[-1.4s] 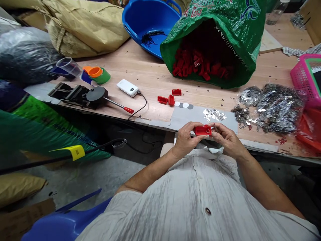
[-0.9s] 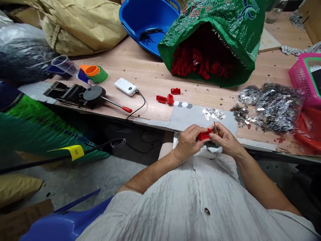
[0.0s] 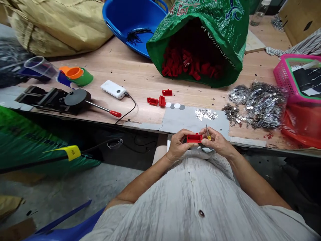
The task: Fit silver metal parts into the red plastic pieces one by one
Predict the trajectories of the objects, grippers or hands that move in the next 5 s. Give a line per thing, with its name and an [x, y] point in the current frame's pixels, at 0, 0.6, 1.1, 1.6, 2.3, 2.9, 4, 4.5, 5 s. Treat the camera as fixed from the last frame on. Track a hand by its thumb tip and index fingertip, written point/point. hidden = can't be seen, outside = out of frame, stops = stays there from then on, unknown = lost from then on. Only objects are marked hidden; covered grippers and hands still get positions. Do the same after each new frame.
red plastic piece: [194, 139] [189, 135] [189, 134] [189, 127] [192, 127] [188, 127] [189, 128] [190, 131] [193, 135]
small yellow-handled screwdriver: [208, 135] hidden hidden [210, 119] [208, 127] [204, 131] [197, 132] [201, 136] hidden
left hand: [199, 145]/[194, 136] [194, 141]/[190, 133] [194, 140]/[189, 131] [190, 129]/[190, 116] [193, 130]/[194, 118] [193, 133]/[193, 125] [193, 133]/[193, 126] [189, 125]/[186, 131] [191, 127]/[191, 133]
right hand: [202, 140]/[200, 134] [203, 118]/[200, 118] [201, 116]/[200, 116] [201, 122]/[202, 123] [199, 132]/[199, 130] [199, 133]/[195, 130] [197, 132]/[193, 132] [200, 136]/[194, 127] [200, 134]/[194, 132]

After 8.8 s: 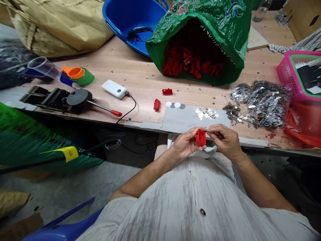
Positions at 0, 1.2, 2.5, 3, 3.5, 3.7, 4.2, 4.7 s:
red plastic piece: [201, 138] [200, 145] [195, 136] [185, 133] [183, 132] [183, 131] [191, 132] [189, 129]
small yellow-handled screwdriver: [218, 135] [213, 135] [212, 133] [208, 122] [204, 112] [207, 118] [206, 126] [209, 125]
left hand: [199, 130]/[205, 131] [203, 135]/[201, 137] [200, 139]/[199, 134] [183, 128]/[188, 125] [184, 128]/[187, 125] [193, 134]/[188, 125] [200, 137]/[195, 128] [198, 134]/[193, 124]
right hand: [210, 133]/[207, 133] [203, 139]/[208, 138] [202, 138]/[204, 133] [201, 118]/[200, 116] [200, 115]/[201, 115] [199, 120]/[198, 118] [197, 128]/[198, 128] [202, 127]/[200, 126]

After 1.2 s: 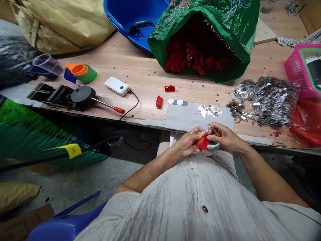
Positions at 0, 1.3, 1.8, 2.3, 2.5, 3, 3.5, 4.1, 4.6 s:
red plastic piece: [203, 142] [200, 134] [190, 130] [189, 129] [188, 128] [195, 130] [194, 126] stops
small yellow-handled screwdriver: [216, 133] [215, 131] [210, 119] [207, 110] [210, 115] [209, 124] [212, 122] [208, 129] [206, 131]
left hand: [206, 133]/[203, 134] [203, 137]/[201, 131] [186, 125]/[190, 122] [187, 126]/[190, 122] [195, 131]/[190, 122] [203, 135]/[198, 125] [201, 132]/[195, 122] [198, 132]/[199, 123] [199, 132]/[199, 123]
right hand: [206, 137]/[211, 136] [204, 135]/[207, 130] [204, 115]/[202, 114] [203, 112]/[203, 112] [201, 117]/[200, 115] [199, 125]/[200, 126] [205, 124]/[203, 123] [203, 130]/[199, 129] [203, 131]/[199, 131]

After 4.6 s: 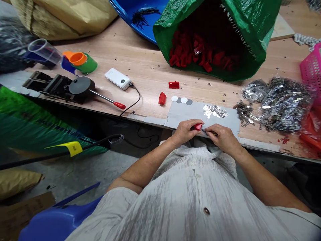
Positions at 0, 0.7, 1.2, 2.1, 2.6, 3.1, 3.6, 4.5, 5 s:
red plastic piece: [198, 127] [198, 126] [198, 126] [198, 126] [193, 127] [200, 132] [199, 140] hidden hidden
red plastic piece: [162, 98] [162, 98] [162, 98] [162, 98] [162, 98] [162, 98] [162, 98] [162, 99] [173, 105]
small yellow-handled screwdriver: [211, 133] [209, 133] [210, 132] [208, 131] [214, 128] hidden hidden [252, 128] [238, 127]
left hand: [204, 133]/[204, 124] [203, 133]/[203, 125] [203, 133]/[203, 125] [204, 133]/[204, 125] [198, 125]/[193, 124] [197, 123]/[200, 128] [199, 133]/[197, 137] [168, 104]/[163, 101] [173, 108]/[171, 105]
right hand: [208, 132]/[204, 132] [207, 133]/[204, 133] [206, 132]/[203, 132] [206, 131]/[204, 132] [213, 132]/[208, 124] [207, 135]/[201, 127] [219, 132]/[213, 129] [245, 129]/[245, 129] [242, 127]/[241, 125]

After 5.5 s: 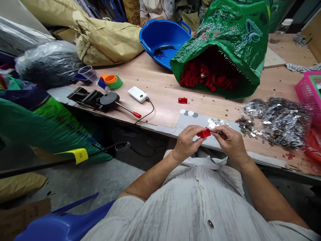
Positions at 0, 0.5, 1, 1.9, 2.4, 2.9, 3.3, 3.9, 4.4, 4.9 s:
red plastic piece: [204, 133] [207, 137] [208, 141] [209, 146] [207, 145] [200, 140] [200, 138] [200, 137] [208, 144] [207, 143]
small yellow-handled screwdriver: [221, 134] [224, 137] [223, 138] [222, 141] [219, 142] hidden hidden hidden [221, 135] [215, 139]
left hand: [204, 137]/[207, 130] [207, 140]/[209, 135] [211, 145]/[213, 138] [214, 150]/[213, 143] [209, 151]/[206, 142] [201, 141]/[201, 132] [203, 142]/[201, 131] [203, 140]/[201, 130] [208, 144]/[210, 138] [209, 144]/[208, 137]
right hand: [213, 133]/[211, 132] [217, 136]/[212, 135] [213, 139]/[217, 139] [213, 144]/[215, 142] [213, 147]/[211, 143] [215, 129]/[212, 129] [214, 129]/[213, 130] [221, 130]/[218, 129] [213, 136]/[211, 136] [211, 137]/[208, 137]

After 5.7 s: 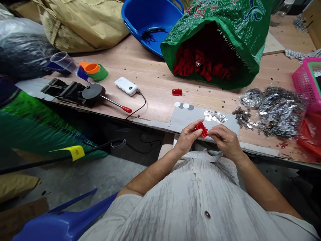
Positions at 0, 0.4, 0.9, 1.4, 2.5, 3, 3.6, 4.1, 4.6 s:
red plastic piece: [202, 129] [202, 130] [198, 128] [198, 129] [198, 130] [203, 135] [204, 145] [199, 145] [195, 145]
small yellow-handled screwdriver: hidden hidden [213, 131] [212, 136] [213, 138] hidden hidden hidden [257, 136]
left hand: [203, 131]/[204, 120] [204, 132]/[205, 122] [204, 135]/[202, 126] [202, 135]/[204, 127] [201, 127]/[198, 128] [199, 127]/[202, 131] [206, 143]/[201, 146] [199, 152]/[204, 148] [179, 97]/[179, 86]
right hand: [211, 135]/[207, 135] [210, 137]/[206, 135] [212, 134]/[206, 128] [208, 136]/[204, 134] [212, 138]/[207, 129] [209, 138]/[204, 131] [215, 135]/[207, 133] [226, 130]/[221, 128] [252, 132]/[249, 128]

